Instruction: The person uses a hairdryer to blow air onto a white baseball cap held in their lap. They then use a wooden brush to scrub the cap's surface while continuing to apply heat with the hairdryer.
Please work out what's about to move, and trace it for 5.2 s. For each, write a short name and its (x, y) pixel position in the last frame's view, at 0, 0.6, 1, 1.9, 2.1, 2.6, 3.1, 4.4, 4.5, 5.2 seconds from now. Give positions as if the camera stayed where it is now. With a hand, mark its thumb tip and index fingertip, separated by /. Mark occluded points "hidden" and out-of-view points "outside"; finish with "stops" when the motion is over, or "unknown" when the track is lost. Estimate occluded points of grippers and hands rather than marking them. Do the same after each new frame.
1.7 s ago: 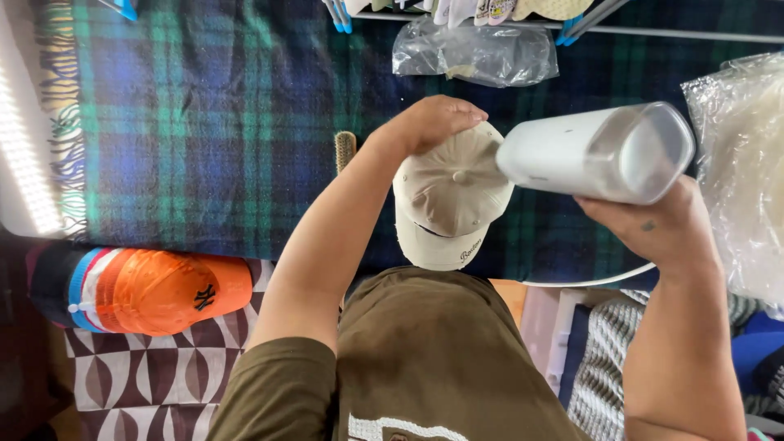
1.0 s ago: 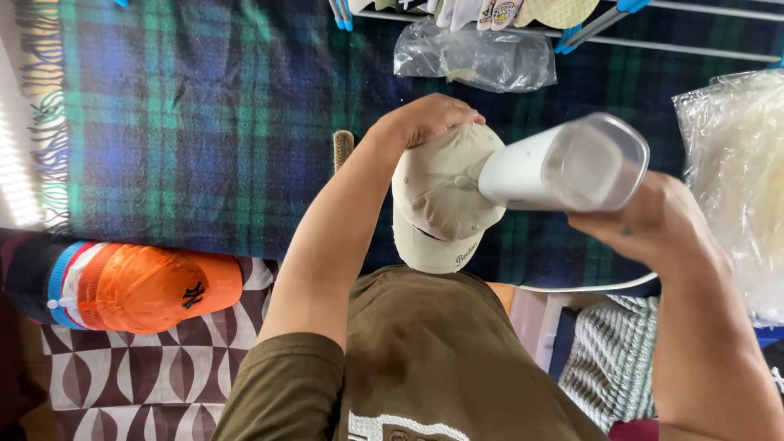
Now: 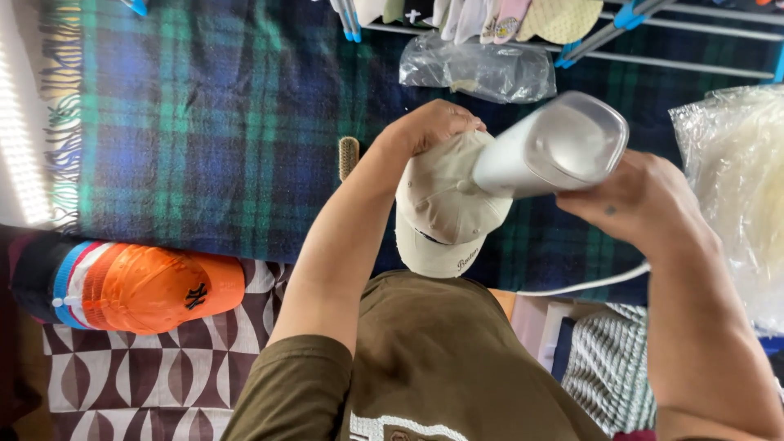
white handheld hairdryer: (551, 149) (540, 144) (530, 126) (584, 166) (535, 208) (563, 189) (509, 195) (532, 118) (514, 131) (487, 120)
left hand: (480, 125)/(485, 134) (476, 124)/(484, 135) (479, 129)/(482, 139) (472, 124)/(480, 135) (473, 124)/(481, 134) (478, 123)/(476, 127) (519, 270)/(499, 199) (476, 157)/(471, 135) (460, 165)/(457, 143) (442, 164)/(427, 135)
right hand: (561, 205)/(587, 186) (554, 198)/(586, 189) (545, 178)/(571, 170) (578, 202)/(578, 198) (547, 245)/(572, 227) (555, 217)/(556, 218) (473, 229)/(477, 223) (514, 160)/(504, 172) (516, 163)/(500, 170) (513, 160)/(498, 166)

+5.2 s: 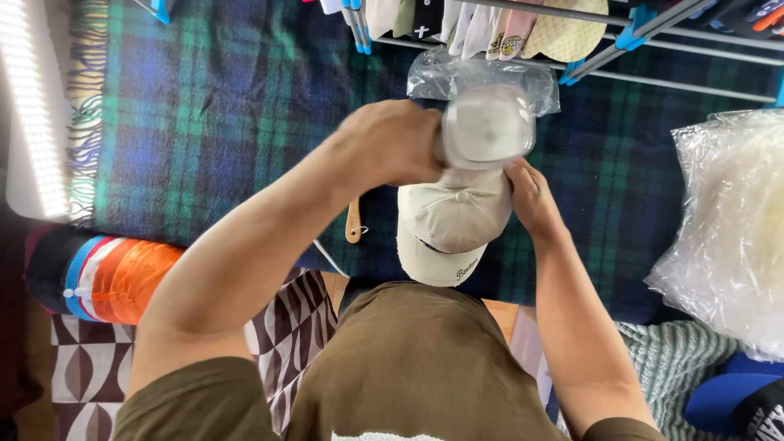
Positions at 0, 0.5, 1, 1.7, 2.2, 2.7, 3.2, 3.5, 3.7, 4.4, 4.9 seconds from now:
white handheld hairdryer: (484, 131) (400, 114) (384, 181) (354, 236) (348, 200) (389, 262) (604, 210) (565, 195) (569, 197) stops
wooden bristle brush: (353, 218) (353, 218) (353, 218) (353, 218) (353, 218) (353, 218) (353, 218) (353, 218) (344, 206) (374, 223) (554, 266)
left hand: (440, 172)/(426, 144) (398, 156)/(382, 140) (390, 218)/(373, 199) (372, 254)/(371, 267) (354, 226)/(350, 218) (404, 297)/(371, 244) (529, 308)/(534, 274) (384, 263)/(388, 257) (355, 241)/(349, 226) (406, 261)/(393, 241) (404, 253)/(384, 234)
right hand: (511, 171)/(497, 176) (453, 139)/(440, 143) (456, 132)/(457, 148) (472, 127)/(474, 139) (463, 130)/(464, 137) (540, 243)/(530, 252) (567, 259)/(602, 228) (547, 244)/(568, 215) (557, 245)/(572, 216) (444, 298)/(447, 264) (534, 267)/(554, 240)

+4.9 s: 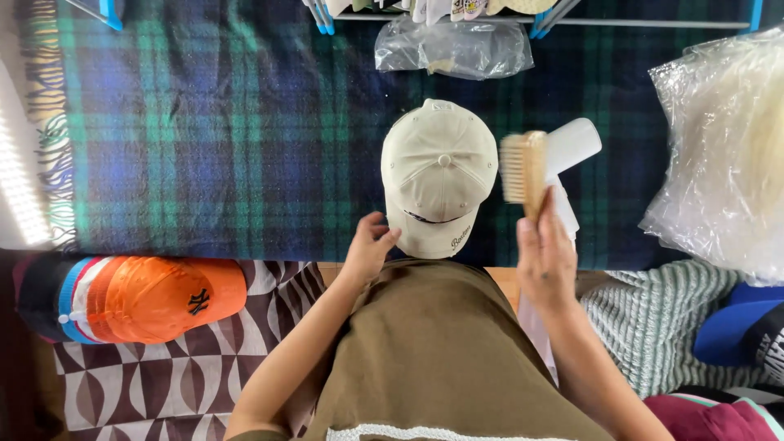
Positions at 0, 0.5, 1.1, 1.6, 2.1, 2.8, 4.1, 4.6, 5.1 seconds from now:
wooden bristle brush: (530, 194) (499, 199) (506, 206) (511, 109) (508, 110) (516, 174) (454, 131) (465, 81) (437, 112)
left hand: (397, 231)/(375, 214) (405, 235)/(399, 224) (404, 234)/(398, 225) (395, 169)/(384, 148) (405, 164)/(391, 135) (399, 164)/(389, 136) (450, 156)/(468, 122) (447, 91)/(447, 98) (431, 124)/(438, 102)
right hand: (525, 222)/(541, 191) (501, 234)/(519, 205) (502, 240)/(513, 217) (519, 145)/(527, 123) (528, 150)/(527, 135) (516, 225)/(513, 213) (519, 135)/(515, 129) (506, 137)/(500, 137) (480, 134)/(484, 119)

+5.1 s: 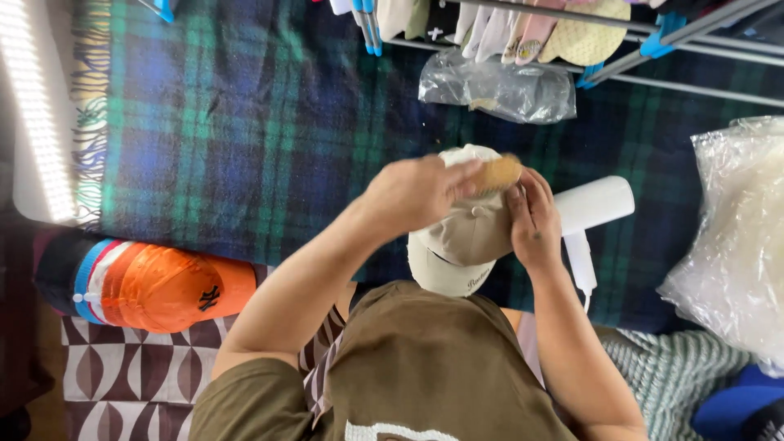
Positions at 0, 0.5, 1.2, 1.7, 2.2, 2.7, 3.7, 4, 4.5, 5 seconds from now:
wooden bristle brush: (481, 178) (454, 146) (491, 145) (485, 172) (410, 164) (393, 211) (396, 228) (421, 229) (481, 147) (460, 211)
left hand: (467, 172)/(477, 150) (444, 150)/(447, 145) (485, 152)/(482, 156) (465, 182)/(471, 155) (409, 180)/(401, 158) (389, 213)/(381, 200) (395, 231)/(387, 214) (415, 246)/(405, 216) (463, 160)/(472, 140) (444, 238)/(442, 220)
right hand: (514, 186)/(519, 169) (521, 184)/(523, 163) (542, 188)/(529, 170) (533, 200)/(527, 179) (531, 190)/(528, 169) stops

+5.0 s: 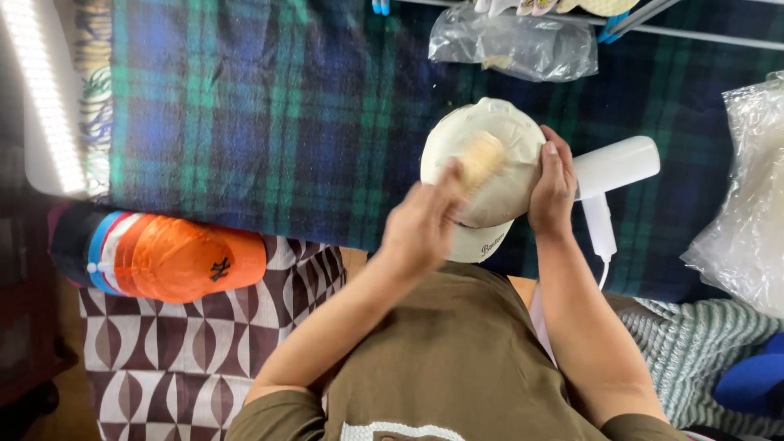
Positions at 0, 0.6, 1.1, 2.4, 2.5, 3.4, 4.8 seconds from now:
wooden bristle brush: (472, 169) (432, 207) (471, 226) (527, 165) (560, 157) (545, 228) (546, 220)
left hand: (456, 198)/(453, 179) (431, 227)/(414, 192) (472, 240)/(452, 220) (421, 218)/(426, 214) stops
right hand: (553, 148)/(545, 131) (556, 146)/(545, 129) (457, 268)/(480, 225) (533, 200)/(545, 174) (568, 183)/(578, 158) (546, 255)/(563, 230) (542, 246)/(550, 228)

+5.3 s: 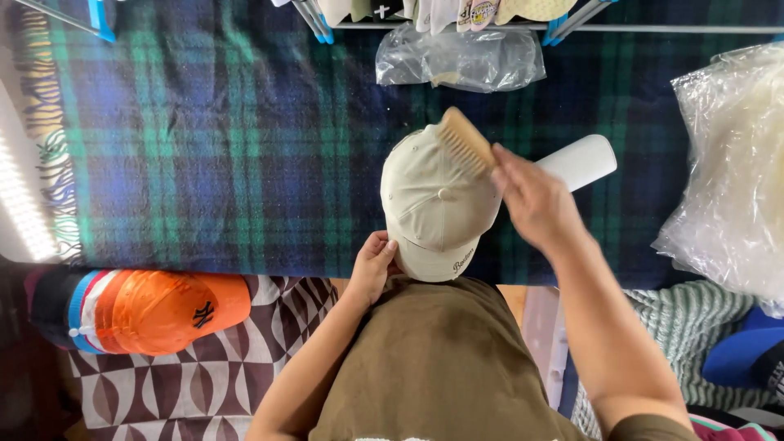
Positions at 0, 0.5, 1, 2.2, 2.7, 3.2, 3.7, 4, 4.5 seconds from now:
wooden bristle brush: (475, 149) (450, 166) (493, 143) (533, 225) (437, 286) (403, 290) (455, 278) (508, 258) (475, 252)
left hand: (391, 242)/(396, 238) (393, 242)/(397, 238) (391, 242)/(396, 237) (390, 234)/(393, 231) (375, 227)/(395, 236) (366, 222)/(397, 236) (390, 232)/(394, 236) stops
right hand: (493, 176)/(492, 157) (484, 179)/(475, 163) (522, 159)/(514, 146) (533, 248)/(539, 232) (461, 299)/(453, 279) (426, 297)/(422, 275) (471, 293)/(483, 284) (509, 277)/(517, 268) (488, 273)/(502, 268)

